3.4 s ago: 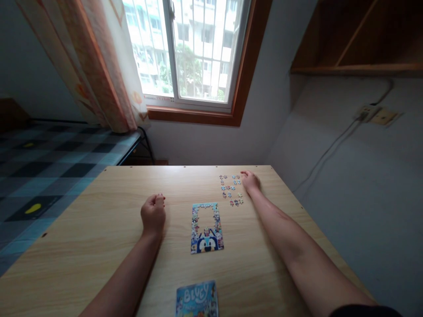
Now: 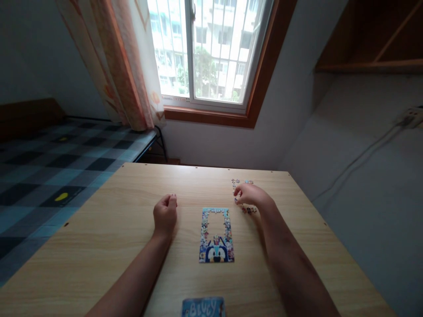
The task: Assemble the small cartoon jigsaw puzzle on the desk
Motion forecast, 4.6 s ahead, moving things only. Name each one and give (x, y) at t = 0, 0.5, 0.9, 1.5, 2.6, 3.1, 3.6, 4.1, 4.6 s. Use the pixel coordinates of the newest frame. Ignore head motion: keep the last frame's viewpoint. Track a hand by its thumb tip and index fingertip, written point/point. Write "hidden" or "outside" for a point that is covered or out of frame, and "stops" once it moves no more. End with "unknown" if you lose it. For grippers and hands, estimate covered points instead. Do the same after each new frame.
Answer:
small jigsaw piece: (236, 201) (236, 201) (237, 203) (218, 212) (223, 233) (222, 234) stops
left hand: (174, 195)/(174, 207) (174, 195)/(173, 207) (175, 195)/(173, 207) (181, 196)/(177, 209) (211, 237)/(213, 234) (211, 239)/(213, 237) (209, 234)/(210, 226) (209, 235)/(211, 223) (212, 228)/(207, 211)
right hand: (240, 204)/(234, 197) (243, 206)/(234, 200) (240, 208)/(239, 206) (219, 215)/(222, 210) (227, 232)/(224, 232) (226, 235)/(223, 235) (222, 241)/(219, 239) (220, 244)/(215, 240) (230, 228)/(230, 210)

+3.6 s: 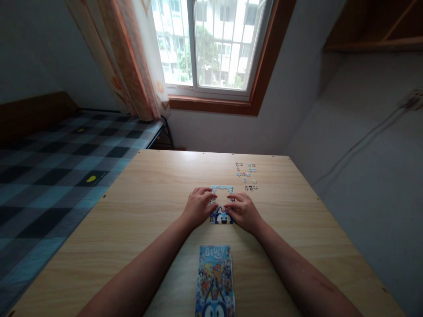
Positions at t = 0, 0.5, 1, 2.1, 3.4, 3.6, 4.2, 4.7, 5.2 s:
left hand: (216, 205)/(216, 199) (216, 205)/(217, 197) (218, 200)/(213, 188) (220, 197)/(213, 183) (158, 190)/(146, 183) (161, 190)/(148, 184) (188, 189)/(179, 180) (192, 182)/(182, 175) (194, 184)/(189, 177)
right hand: (226, 209)/(224, 208) (225, 211)/(221, 208) (233, 200)/(233, 186) (231, 202)/(233, 185) (273, 203)/(278, 193) unknown

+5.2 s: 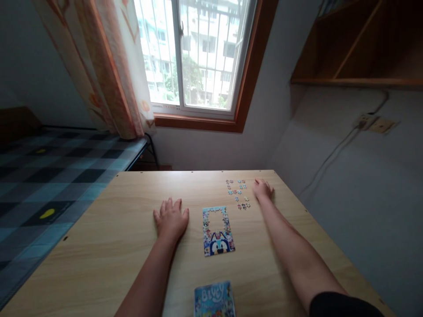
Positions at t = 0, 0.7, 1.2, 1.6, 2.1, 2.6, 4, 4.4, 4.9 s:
small light blue jigsaw piece: (240, 182) (240, 182) (240, 182) (238, 182) (236, 184) (236, 185) (222, 207) stops
right hand: (256, 182)/(255, 179) (247, 184)/(245, 180) (247, 184)/(245, 180) (240, 184)/(237, 181) (237, 185)/(234, 184) (237, 187)/(235, 185) (222, 211)/(221, 208) (222, 210)/(220, 208) (220, 211)/(219, 210)

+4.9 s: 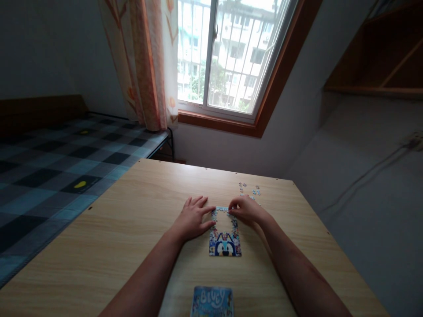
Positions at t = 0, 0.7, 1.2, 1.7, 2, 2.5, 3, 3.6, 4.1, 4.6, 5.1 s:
small light blue jigsaw piece: (258, 192) (258, 192) (258, 192) (258, 192) (258, 192) (258, 192) (259, 191) (263, 194) (254, 204) (236, 217) (230, 216)
left hand: (214, 223)/(216, 208) (214, 223)/(216, 208) (214, 223)/(216, 208) (214, 221)/(216, 207) (213, 220)/(215, 207) (207, 204)/(208, 197) (201, 199)/(202, 196) (200, 198)/(202, 195) (213, 203)/(215, 203) (232, 221)/(235, 215) (227, 218)/(231, 217)
right hand: (230, 212)/(229, 212) (232, 215)/(229, 213) (232, 214)/(230, 214) (240, 200)/(238, 202) (252, 188)/(250, 189) (268, 190)/(266, 188) (259, 191)/(258, 189) (263, 192)/(264, 192) (253, 209)/(253, 202) (237, 219)/(236, 209) (242, 215)/(239, 206)

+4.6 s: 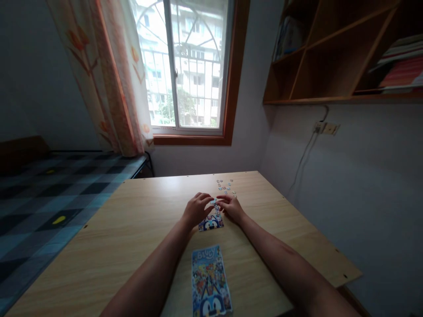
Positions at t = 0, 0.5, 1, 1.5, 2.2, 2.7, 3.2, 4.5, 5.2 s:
small light blue jigsaw piece: (215, 201) (211, 201) (202, 201) (206, 201) (206, 203) stops
left hand: (213, 205)/(215, 201) (210, 205)/(212, 203) (201, 201)/(201, 200) (204, 202)/(205, 200) (206, 204)/(207, 203) (206, 204)/(207, 202) (207, 203)/(209, 203) (191, 189)/(194, 190) (192, 190)/(195, 191)
right hand: (217, 203)/(216, 198) (220, 200)/(218, 195) (216, 209)/(212, 201) (215, 210)/(212, 202) (214, 211)/(211, 203) (214, 211)/(212, 203) (214, 210)/(212, 201) (230, 190)/(230, 188) (231, 192)/(231, 190)

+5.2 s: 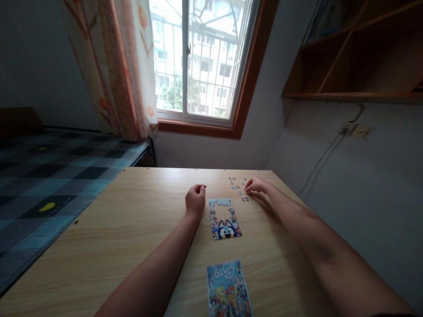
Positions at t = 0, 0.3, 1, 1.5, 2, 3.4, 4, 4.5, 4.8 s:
small pale jigsaw piece: (245, 189) (228, 196) (218, 204) stops
left hand: (203, 187)/(206, 187) (206, 191)/(207, 189) (209, 198)/(209, 193) (209, 198)/(209, 194) (210, 198)/(209, 194) (205, 188)/(205, 188) stops
right hand: (245, 192)/(245, 189) (229, 197)/(228, 195) (219, 205)/(216, 203) (217, 204)/(215, 203) (215, 203)/(214, 201) (269, 200)/(263, 197) (270, 201)/(264, 200) (272, 203)/(267, 203) (271, 205)/(265, 204)

